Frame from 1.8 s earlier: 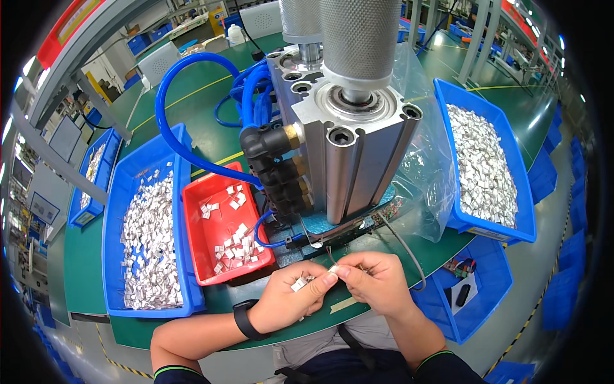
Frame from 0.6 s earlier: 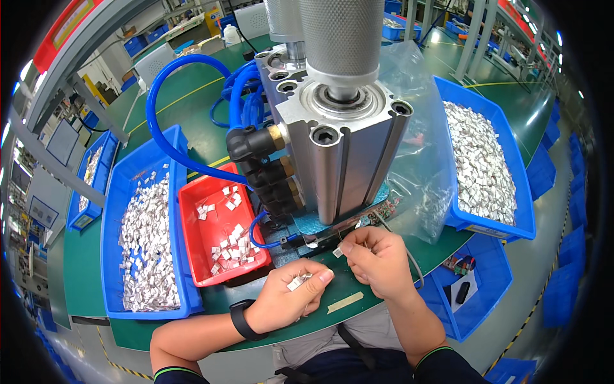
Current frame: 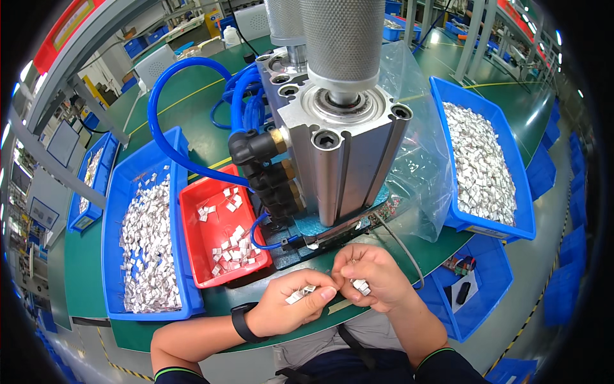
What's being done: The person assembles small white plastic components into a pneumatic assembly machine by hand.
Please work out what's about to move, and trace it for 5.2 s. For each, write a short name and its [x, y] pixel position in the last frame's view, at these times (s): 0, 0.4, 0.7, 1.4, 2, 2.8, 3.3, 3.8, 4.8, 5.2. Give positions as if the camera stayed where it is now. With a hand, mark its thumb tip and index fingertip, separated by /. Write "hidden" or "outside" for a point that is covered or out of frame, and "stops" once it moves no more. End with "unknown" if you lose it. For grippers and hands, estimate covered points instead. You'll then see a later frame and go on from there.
bunch of small white wired components: [299, 294] [294, 295] [290, 281] [292, 283] [295, 282] [297, 282] [303, 282] [307, 291] [306, 281] [300, 279]
small white wired component: hidden hidden [333, 277] [333, 266] [339, 248] [342, 258] [358, 271] [342, 288] hidden hidden
small white wired component: hidden hidden hidden hidden hidden hidden hidden hidden [340, 261] [337, 281]
left hand: [327, 293]/[334, 291] [323, 293]/[333, 293] [318, 272]/[329, 270] [319, 275]/[328, 271] [322, 276]/[331, 273] [325, 276]/[333, 271] [328, 281]/[332, 266] [333, 297]/[340, 271] [330, 284]/[332, 273] [324, 280]/[328, 276]
right hand: [345, 267]/[341, 267] [338, 267]/[332, 268] [349, 262]/[346, 264] [343, 262]/[342, 264] [348, 242]/[349, 249] [348, 247]/[349, 249] [336, 278]/[333, 272] [310, 299]/[317, 286] [346, 266]/[346, 266] [341, 278]/[343, 282]

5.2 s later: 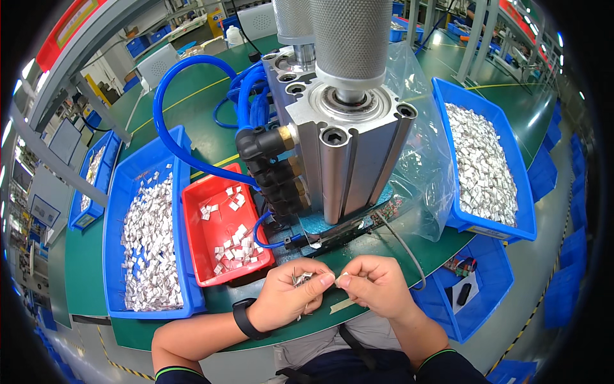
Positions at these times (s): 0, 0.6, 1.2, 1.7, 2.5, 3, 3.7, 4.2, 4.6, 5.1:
small white wired component: [339, 280] [353, 246] [354, 242] [349, 245] [341, 251] stops
small white wired component: hidden hidden hidden hidden [332, 273] [333, 269] [345, 248] [345, 253] [359, 265] [352, 271]
left hand: [326, 279]/[330, 275] [329, 279]/[334, 271] [330, 279]/[335, 268] [336, 288]/[338, 257] [330, 278]/[332, 268] [323, 273]/[332, 270] unknown
right hand: [343, 278]/[345, 281] [359, 239]/[359, 249] [357, 239]/[359, 244] [345, 266]/[345, 265] [344, 260]/[343, 260] [336, 271]/[336, 270] [351, 240]/[353, 247] [350, 242]/[351, 245] [357, 252]/[358, 252] [322, 286]/[321, 272]

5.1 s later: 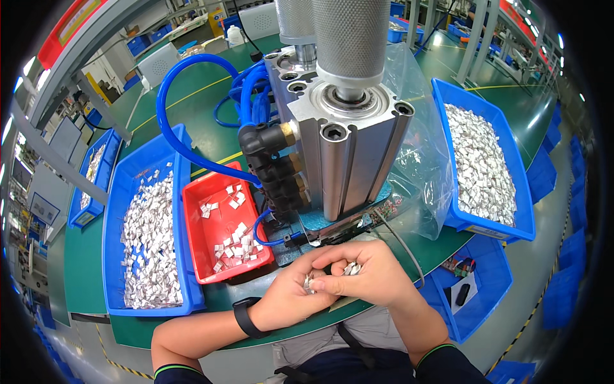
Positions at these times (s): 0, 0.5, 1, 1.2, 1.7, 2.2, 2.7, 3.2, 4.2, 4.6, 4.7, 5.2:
bunch of small white wired components: [308, 284] [310, 284] [302, 275] [300, 274] [303, 277] [303, 278] [302, 278] [305, 280] [311, 280] [303, 275] [302, 275] [298, 277]
small white wired component: hidden [336, 271] [338, 270] [334, 266] [352, 247] [350, 241] [352, 255] [361, 271] hidden hidden hidden hidden
small white wired component: hidden hidden hidden hidden hidden hidden hidden hidden [324, 278] [327, 268] stops
left hand: [338, 292]/[338, 251] [341, 290]/[340, 263] [329, 274]/[332, 270] [322, 269]/[325, 267] [329, 276]/[332, 271] [330, 275]/[331, 272] [328, 276]/[330, 272] [331, 281]/[332, 267] [335, 292]/[330, 257] [325, 272]/[331, 271] [323, 271]/[331, 272] [319, 270]/[330, 269]
right hand: [321, 284]/[320, 269] [346, 260]/[343, 259] [351, 260]/[345, 263] [342, 265]/[337, 271] [360, 241]/[358, 250] [359, 234]/[357, 245] [355, 246]/[358, 252] [359, 259]/[360, 267] [335, 265]/[330, 264] [346, 255]/[340, 255] [346, 256]/[341, 254] [357, 253]/[355, 251]

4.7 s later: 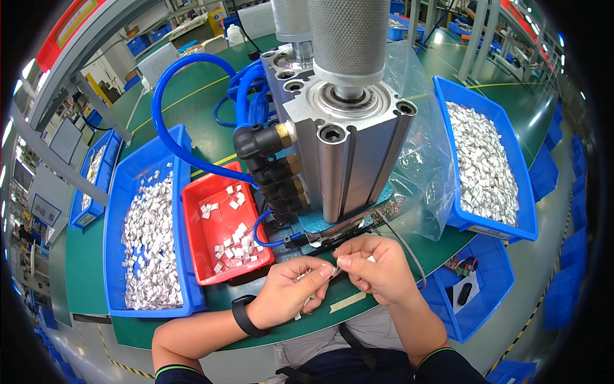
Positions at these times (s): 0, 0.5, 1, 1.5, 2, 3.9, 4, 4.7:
bunch of small white wired components: [302, 276] [299, 278] [300, 276] [303, 275] [303, 275] [328, 326] stops
small white wired component: [328, 269] [328, 266] [332, 262] [345, 247] [344, 244] hidden hidden [344, 247]
left hand: [324, 272]/[332, 273] [320, 271]/[330, 270] [322, 270]/[329, 270] [325, 270]/[334, 266] [324, 270]/[334, 268] [348, 333]/[355, 325] stops
right hand: [347, 257]/[341, 255] [358, 254]/[356, 252] [339, 262]/[338, 261] [352, 248]/[356, 247] [351, 242]/[356, 243] [354, 266]/[351, 254] [351, 265]/[348, 253] [332, 275]/[328, 259]

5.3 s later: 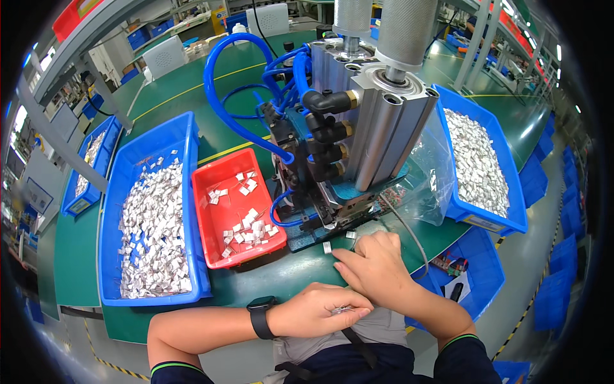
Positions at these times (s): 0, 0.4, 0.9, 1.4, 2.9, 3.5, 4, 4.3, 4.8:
bunch of small white wired components: [341, 310] [343, 296] [329, 272] hidden [316, 263] [316, 264] [316, 264] [311, 264] [303, 264]
small white wired component: [327, 248] [327, 256] [354, 251] [381, 245] hidden hidden hidden hidden hidden
small white wired component: hidden hidden hidden hidden [344, 252] [342, 267] [345, 257] [347, 251] [341, 262]
left hand: [362, 316]/[368, 309] [359, 300]/[366, 292] [350, 275]/[354, 266] [348, 264]/[351, 250] [342, 262]/[340, 262] [343, 270]/[342, 272] [337, 266]/[337, 270] [336, 262]/[336, 267] [330, 262]/[328, 269]
right hand: [344, 266]/[343, 251] [335, 269]/[332, 253] [341, 275]/[335, 262] [382, 243]/[386, 232] [356, 258]/[352, 251] [349, 269]/[345, 267] [351, 255]/[342, 249] [350, 256]/[339, 245] [344, 269]/[339, 249]

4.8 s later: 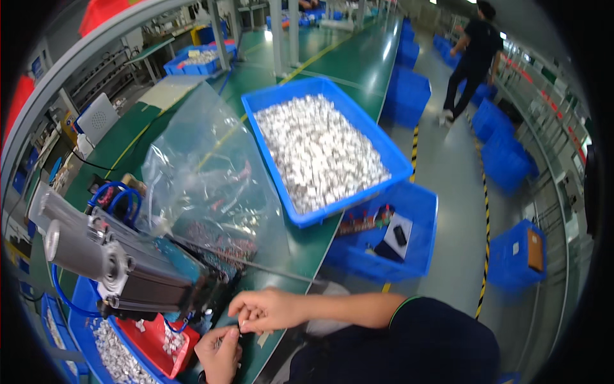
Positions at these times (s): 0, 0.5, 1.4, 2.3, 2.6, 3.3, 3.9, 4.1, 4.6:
small white wired component: [241, 325] [226, 324] [225, 322] [226, 326] [227, 324] [221, 323] [241, 315] [246, 320] [242, 303]
left hand: [233, 330]/[238, 334] [198, 326]/[205, 331] [193, 325]/[200, 333] [196, 328]/[201, 329] [195, 327]/[201, 330] [214, 326]/[218, 334] [230, 318]/[239, 322] [233, 322]/[242, 321] [227, 324]/[238, 328]
right hand: [245, 329]/[234, 316] [235, 329]/[227, 315] [233, 325]/[231, 318] [233, 329]/[231, 320] [236, 328]/[235, 322] [229, 324]/[229, 316] [245, 315]/[244, 314] [251, 318]/[250, 315] [242, 301]/[249, 299]

